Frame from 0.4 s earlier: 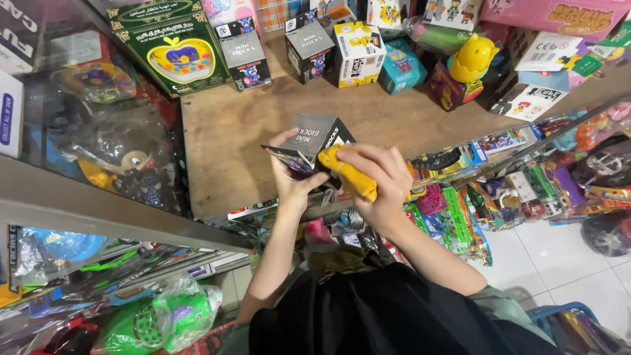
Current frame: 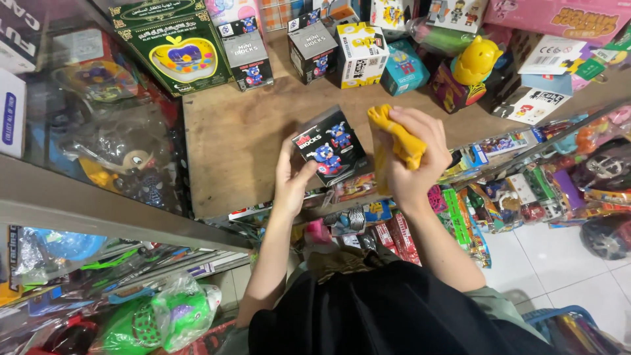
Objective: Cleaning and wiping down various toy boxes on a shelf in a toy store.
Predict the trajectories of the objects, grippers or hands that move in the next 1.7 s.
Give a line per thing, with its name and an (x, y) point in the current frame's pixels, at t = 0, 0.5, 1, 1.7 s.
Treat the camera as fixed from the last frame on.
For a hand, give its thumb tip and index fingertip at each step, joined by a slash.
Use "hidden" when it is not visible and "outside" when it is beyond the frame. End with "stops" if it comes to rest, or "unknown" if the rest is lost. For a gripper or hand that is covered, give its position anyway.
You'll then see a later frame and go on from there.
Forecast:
black and gray Mini Blocks toy box: (330, 147) (323, 134) (300, 130) (302, 98)
yellow cleaning cloth: (396, 141) (348, 174) (344, 182) (341, 171)
left hand: (316, 161)/(298, 132) (318, 153)/(297, 127) (285, 139)/(273, 122) (321, 119)/(276, 75)
right hand: (377, 123)/(388, 113) (337, 166)/(330, 151) (327, 183)/(324, 166) (315, 134)/(320, 99)

